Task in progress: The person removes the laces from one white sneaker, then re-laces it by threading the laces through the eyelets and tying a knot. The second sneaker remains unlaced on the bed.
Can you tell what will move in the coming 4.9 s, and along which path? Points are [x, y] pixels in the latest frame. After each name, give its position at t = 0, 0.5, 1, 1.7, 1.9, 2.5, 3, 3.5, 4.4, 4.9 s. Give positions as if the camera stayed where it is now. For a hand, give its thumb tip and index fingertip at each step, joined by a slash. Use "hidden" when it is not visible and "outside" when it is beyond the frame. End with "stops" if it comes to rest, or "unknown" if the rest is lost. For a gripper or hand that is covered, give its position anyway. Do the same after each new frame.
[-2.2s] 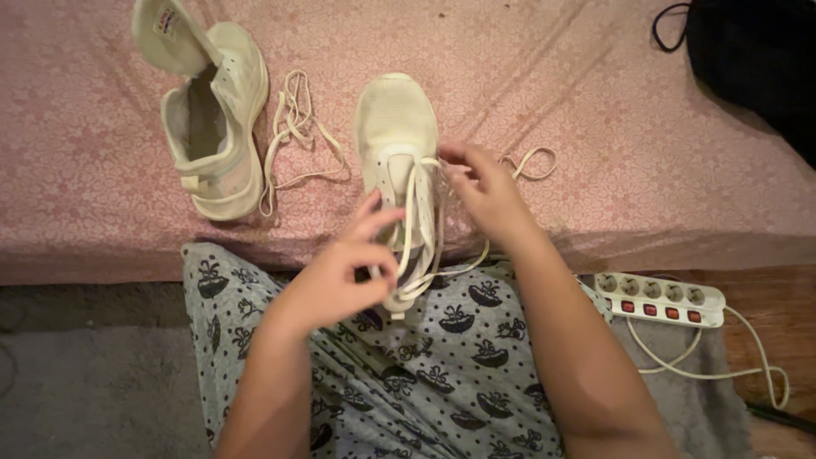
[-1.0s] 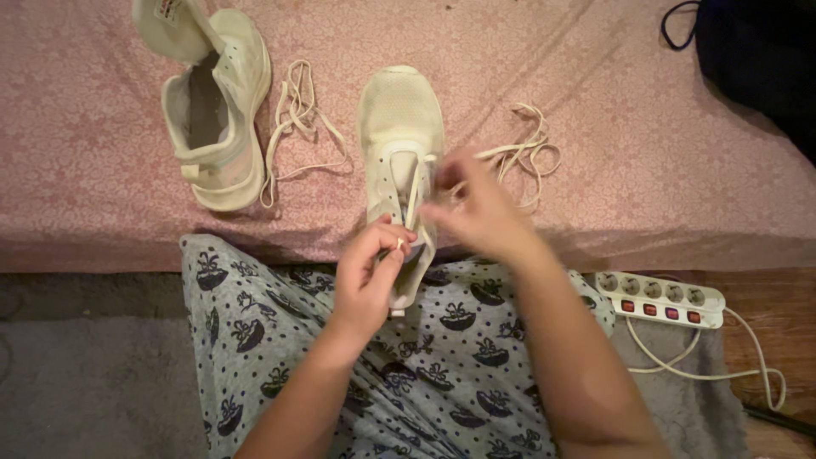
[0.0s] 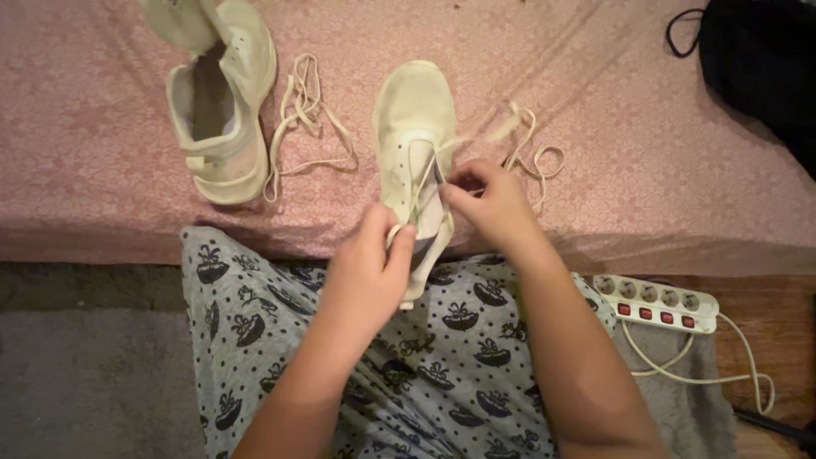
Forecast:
white shoelace: [444, 148] [442, 149] [443, 149] [449, 154] [453, 157] [454, 149] [469, 165] [459, 150] [451, 158] [447, 158]
left hand: [411, 234]/[399, 231] [405, 266]/[385, 254] [446, 281]/[434, 282] [473, 311]/[467, 283] [472, 301]/[468, 278] [449, 245]/[444, 228] [470, 209]/[463, 179] [319, 153]/[325, 140] [361, 147]/[365, 118] [392, 159]/[390, 144]
right hand: [445, 192]/[452, 184] [441, 200]/[448, 188] [444, 200]/[447, 188] [522, 192]/[527, 190] [491, 224]/[508, 216] [490, 187]/[485, 185] [474, 201]/[479, 193] [626, 120]/[651, 112] [480, 130]/[500, 77] [468, 146]/[476, 103]

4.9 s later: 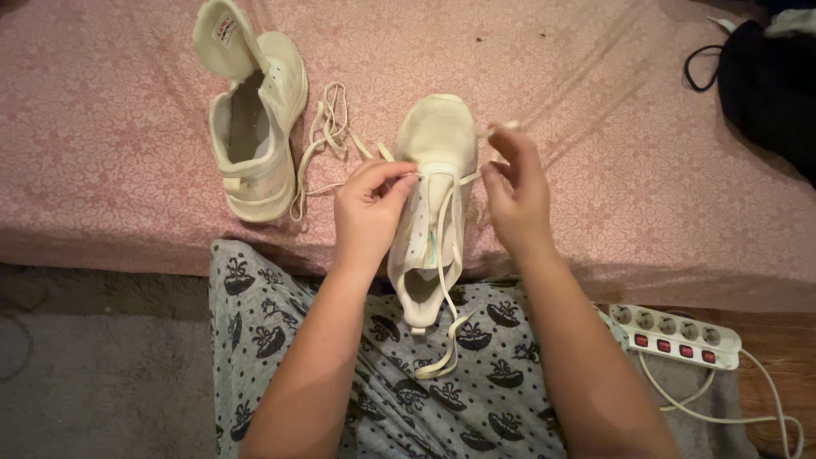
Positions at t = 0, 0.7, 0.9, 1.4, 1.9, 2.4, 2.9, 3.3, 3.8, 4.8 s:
white sneaker: [432, 207] [425, 205] [422, 204] [417, 206] [420, 203] [419, 206] [415, 211] [419, 209] [424, 210] [426, 206]
white shoelace: [464, 181] [437, 258] [436, 260] [436, 259] [435, 261] [435, 261] [442, 164] [444, 163] [451, 168] [446, 210]
left hand: [412, 181]/[411, 167] [405, 175]/[404, 164] [403, 174]/[401, 164] [400, 174]/[398, 169] [405, 174]/[403, 170] [414, 179]/[401, 165] [399, 196]/[403, 177] [388, 147]/[397, 135] [401, 54]/[403, 27] [431, 217]/[435, 210]
right hand: [484, 170]/[493, 131] [430, 194]/[434, 177] [418, 200]/[427, 178] [414, 197]/[419, 179] [416, 194]/[423, 176] [416, 193]/[422, 173] [410, 193]/[419, 183] [422, 212]/[428, 205] [430, 220]/[433, 211] [484, 181]/[476, 183]

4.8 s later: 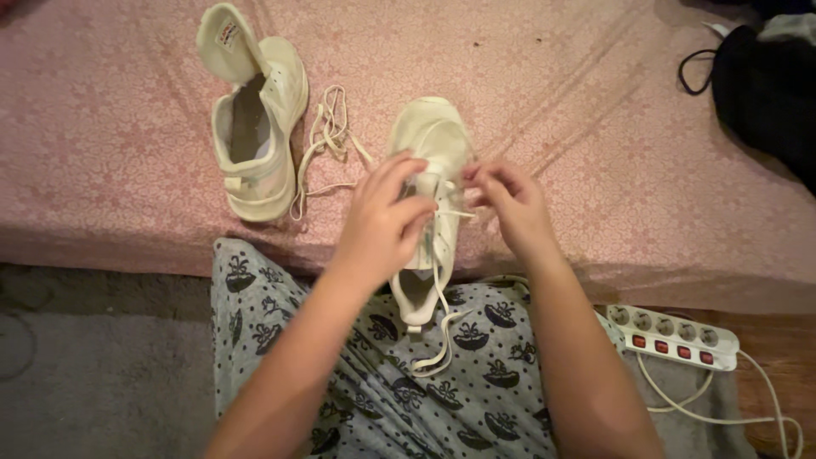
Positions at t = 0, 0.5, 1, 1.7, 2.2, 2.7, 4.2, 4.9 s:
white shoelace: [444, 210] [435, 200] [451, 184] [447, 175] [444, 171] [447, 173] [442, 176] [431, 224]
left hand: [428, 217]/[433, 210] [411, 249]/[424, 239] [395, 288]/[402, 278] [391, 291]/[400, 280] [378, 282]/[387, 270] [417, 292]/[420, 282] [409, 330]/[430, 327] [423, 347]/[449, 352]
right hand: [480, 182]/[473, 184] [476, 161]/[470, 138] [477, 146]/[460, 148] [487, 198]/[489, 203] [452, 335]/[427, 324] [461, 318]/[454, 309] [453, 283]/[410, 261] [428, 243]/[419, 221]

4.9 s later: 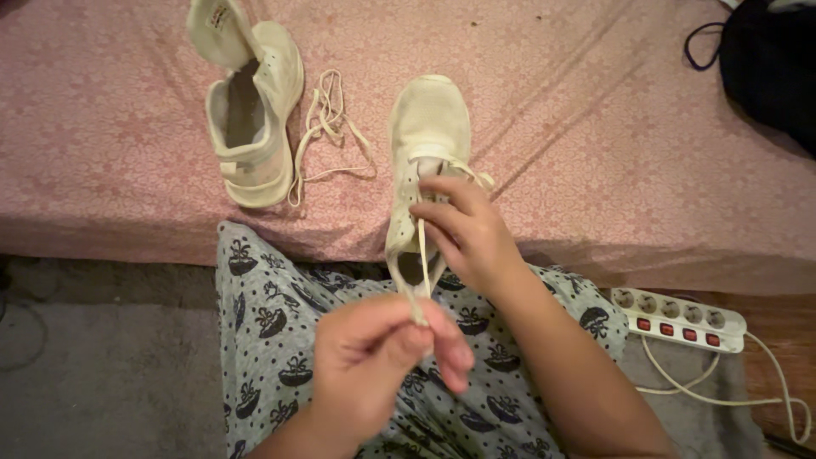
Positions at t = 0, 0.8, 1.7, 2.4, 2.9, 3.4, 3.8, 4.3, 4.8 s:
white shoelace: [428, 204] [433, 207] [443, 202] [433, 209] [431, 227] [435, 235] [431, 240] [432, 247] [431, 260]
left hand: [421, 327]/[447, 332] [413, 213]/[419, 207] [426, 212]/[431, 189] [413, 208]/[421, 194] [417, 207]/[424, 196] [405, 229]/[413, 224] [406, 231]/[417, 219] [390, 220]/[402, 218] [379, 234]/[396, 246]
right hand: [429, 227]/[419, 205] [449, 247]/[452, 254] [443, 256]/[444, 256] [432, 204]/[439, 193] [436, 258]/[436, 255] [460, 270]/[447, 258] [450, 275]/[444, 267] [436, 245]/[422, 226] [443, 245]/[435, 231]

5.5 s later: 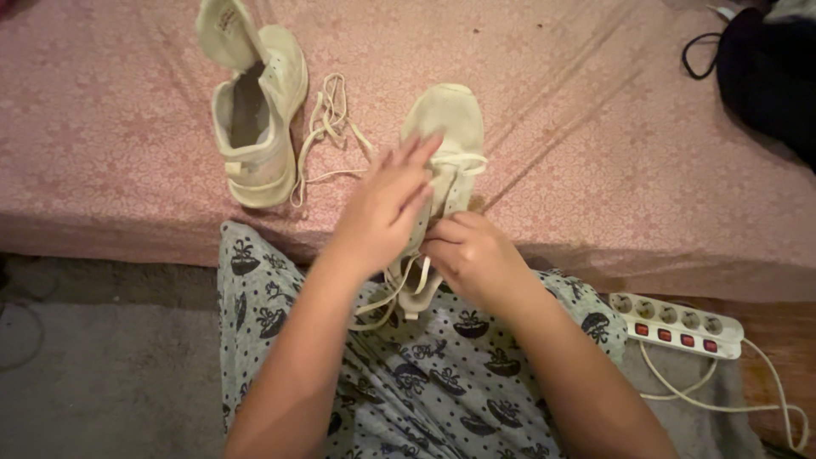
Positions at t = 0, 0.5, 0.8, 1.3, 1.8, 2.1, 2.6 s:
white sneaker: [440, 191] [437, 192] [438, 191] [435, 185] [429, 194] [420, 207] [431, 195]
white shoelace: [408, 274] [414, 271] [411, 277] [400, 245] [264, 261] [191, 367] [372, 312]
left hand: [432, 187]/[441, 161] [430, 155]/[441, 128] [429, 152]/[442, 128] [402, 194]/[426, 191] outside/[21, 259] outside [340, 149]/[375, 202]
right hand: [431, 259]/[427, 252] [433, 304]/[424, 296] [439, 321]/[426, 313] [481, 233]/[464, 220] [426, 217]/[423, 168] [413, 211]/[432, 146] [444, 169]/[441, 161]

